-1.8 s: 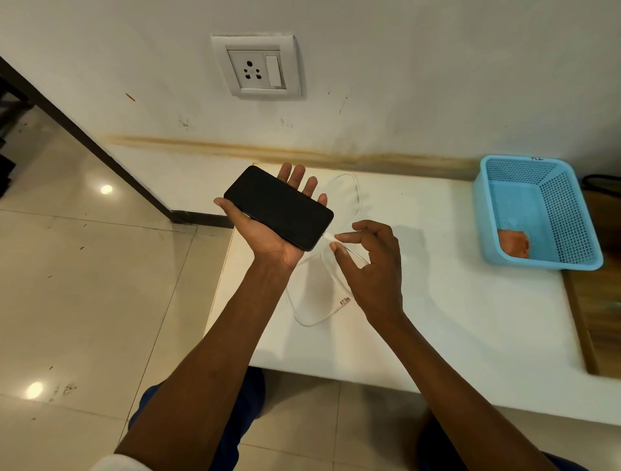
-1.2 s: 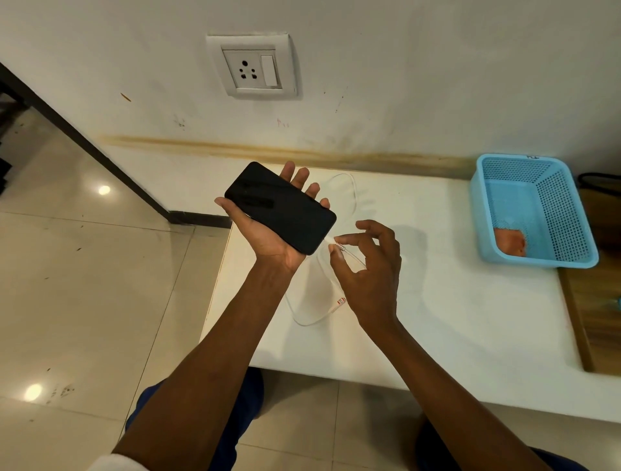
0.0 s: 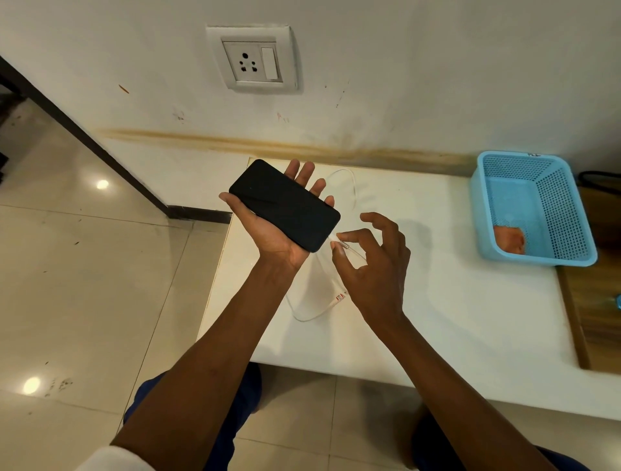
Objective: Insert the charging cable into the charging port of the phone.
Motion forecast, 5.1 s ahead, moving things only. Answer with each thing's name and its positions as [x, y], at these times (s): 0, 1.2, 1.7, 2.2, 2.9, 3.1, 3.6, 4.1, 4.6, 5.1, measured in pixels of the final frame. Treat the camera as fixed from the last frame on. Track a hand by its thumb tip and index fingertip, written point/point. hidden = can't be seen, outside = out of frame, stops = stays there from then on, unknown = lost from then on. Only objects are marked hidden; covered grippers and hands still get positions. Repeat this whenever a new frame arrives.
black smartphone: [284, 205] [284, 204] [283, 203] [285, 202] [322, 206] [334, 208] [381, 220] [412, 221] [411, 223] [407, 226]
white charging cable: [326, 266] [326, 267] [326, 267] [378, 219] stops
left hand: [234, 187]/[301, 164] [235, 187]/[301, 165] [234, 185]/[301, 163] [237, 183]/[304, 164] [276, 184]/[324, 174] [292, 184]/[332, 179] [317, 190]/[338, 204] [370, 242]/[376, 236] [364, 256]/[367, 251] [343, 243]/[350, 237]
right hand: [334, 244]/[342, 237] [334, 243]/[341, 236] [333, 245]/[340, 237] [353, 227]/[355, 222] [333, 252]/[364, 204] [341, 250]/[375, 203] [386, 256]/[413, 224] [411, 252]/[440, 231] [408, 254]/[440, 234] [402, 256]/[438, 233]

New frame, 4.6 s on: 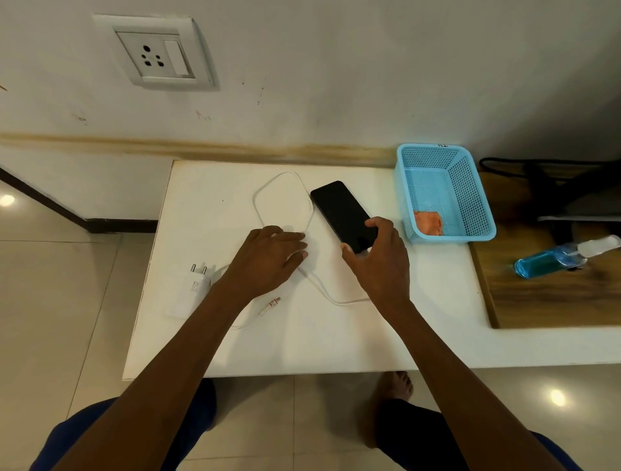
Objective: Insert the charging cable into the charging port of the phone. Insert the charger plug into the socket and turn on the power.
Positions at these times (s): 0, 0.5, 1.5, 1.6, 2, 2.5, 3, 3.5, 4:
white charging cable: [310, 216] [310, 216] [290, 178] [289, 177] [282, 175] [270, 175] stops
white charger plug: [189, 292] [189, 292] [126, 328] [128, 325] [93, 302] [10, 241] outside outside outside
left hand: [300, 252]/[303, 246] [278, 242]/[285, 234] [210, 287]/[184, 260] [209, 293]/[184, 265] [185, 262]/[175, 250] [130, 211]/[141, 212] [124, 210]/[134, 212] [120, 211]/[127, 212] [118, 210]/[130, 210]
right hand: [342, 245]/[369, 223] [337, 248]/[368, 223] [262, 303]/[258, 296] [260, 296]/[256, 291] [243, 274]/[235, 248] [213, 235]/[206, 225] [194, 221]/[192, 214] [174, 230]/[172, 226] [175, 233]/[176, 229]

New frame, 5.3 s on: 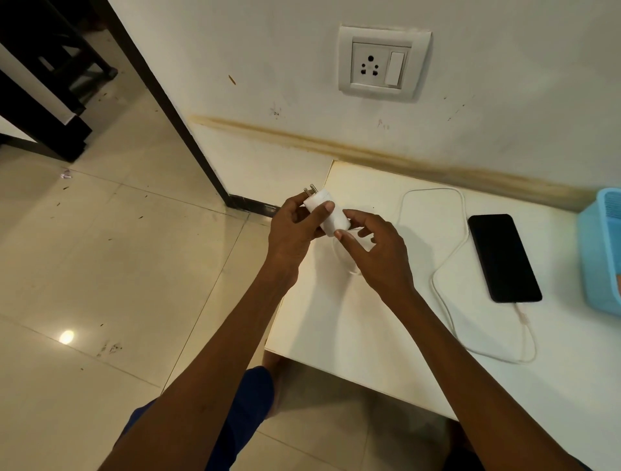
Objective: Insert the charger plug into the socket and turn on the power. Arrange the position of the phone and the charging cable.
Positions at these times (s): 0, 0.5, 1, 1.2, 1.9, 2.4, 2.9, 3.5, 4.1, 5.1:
white charging cable: [459, 194] [449, 192] [444, 186] [441, 186] [442, 184] [351, 165] [345, 162] [469, 187] stops
white charger plug: [327, 212] [351, 193] [361, 98] [360, 96] [360, 100] [363, 91] stops
left hand: [329, 205]/[317, 196] [320, 190]/[320, 175] [308, 173]/[309, 155] [315, 175]/[317, 156] [315, 175]/[317, 155] [297, 163]/[313, 156] [291, 165]/[305, 159] [332, 182]/[347, 184] [340, 182]/[354, 187] [467, 235]/[471, 248]
right hand: [339, 231]/[345, 211] [355, 210]/[358, 200] [358, 111]/[359, 123] [356, 108]/[358, 121] [359, 109]/[361, 123] [364, 95]/[365, 113] [363, 89]/[367, 109] [389, 96]/[378, 115] [398, 77]/[385, 111] [563, 262]/[548, 252]

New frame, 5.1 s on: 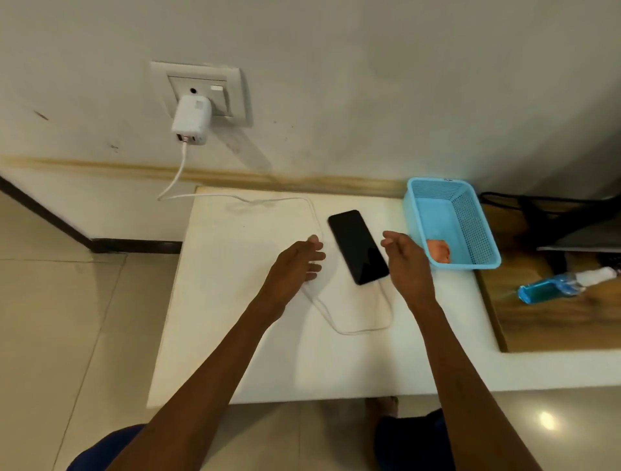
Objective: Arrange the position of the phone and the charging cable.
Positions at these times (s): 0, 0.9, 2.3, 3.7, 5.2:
black smartphone: [358, 247] [348, 248] [316, 254] [279, 255] [278, 250]
white charging cable: [309, 203] [309, 203] [309, 203] [309, 203] [294, 188]
left hand: [316, 238]/[325, 247] [313, 226]/[325, 239] [292, 286]/[270, 252] [234, 276]/[225, 242] [225, 260]/[207, 233]
right hand: [391, 241]/[383, 235] [377, 261]/[368, 249] [353, 246]/[352, 230] [308, 275]/[315, 232] [292, 230]/[291, 216]

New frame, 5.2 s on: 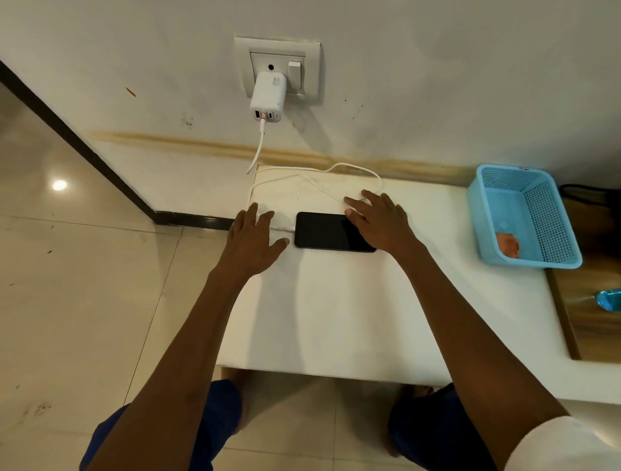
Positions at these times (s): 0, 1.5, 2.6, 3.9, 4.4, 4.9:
white charging cable: [361, 170] [327, 180] [327, 180] [336, 181] [331, 183] [331, 183]
left hand: [285, 238]/[268, 211] [281, 245]/[249, 208] [291, 242]/[258, 210] [309, 249]/[288, 210] [305, 248]/[288, 213] [302, 245]/[287, 212]
right hand: [352, 213]/[349, 199] [359, 260]/[362, 208] [352, 240]/[364, 204] [394, 215]/[388, 205] [389, 217]/[384, 206] [389, 230]/[373, 212]

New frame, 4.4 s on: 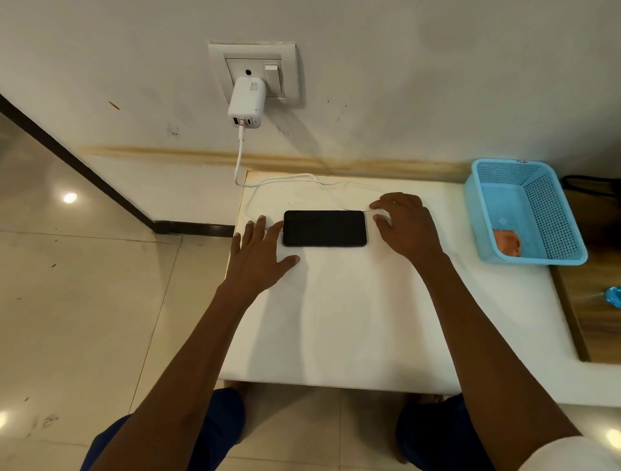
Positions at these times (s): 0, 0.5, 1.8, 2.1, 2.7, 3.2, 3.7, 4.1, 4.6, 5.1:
black smartphone: [325, 228] [325, 228] [310, 228] [307, 227] [319, 232] stops
white charging cable: [330, 184] [330, 184] [330, 184] [330, 184] [330, 184] [330, 184] [330, 184] [330, 184] [316, 179] [326, 186]
left hand: [295, 253]/[278, 219] [292, 251]/[277, 218] [252, 234]/[255, 214] [253, 234]/[252, 214] [234, 209]/[237, 199] [222, 201]/[223, 192] [234, 210]/[241, 205] [256, 216]/[261, 217] [260, 219]/[265, 221] [269, 220]/[276, 222]
right hand: [382, 218]/[376, 207] [382, 232]/[364, 214] [284, 245]/[298, 208] [282, 237]/[294, 209] [243, 118]/[241, 139] [242, 123]/[241, 135] [299, 154]/[290, 162] [323, 202]/[334, 181] [321, 197]/[318, 176] [373, 206]/[379, 187]

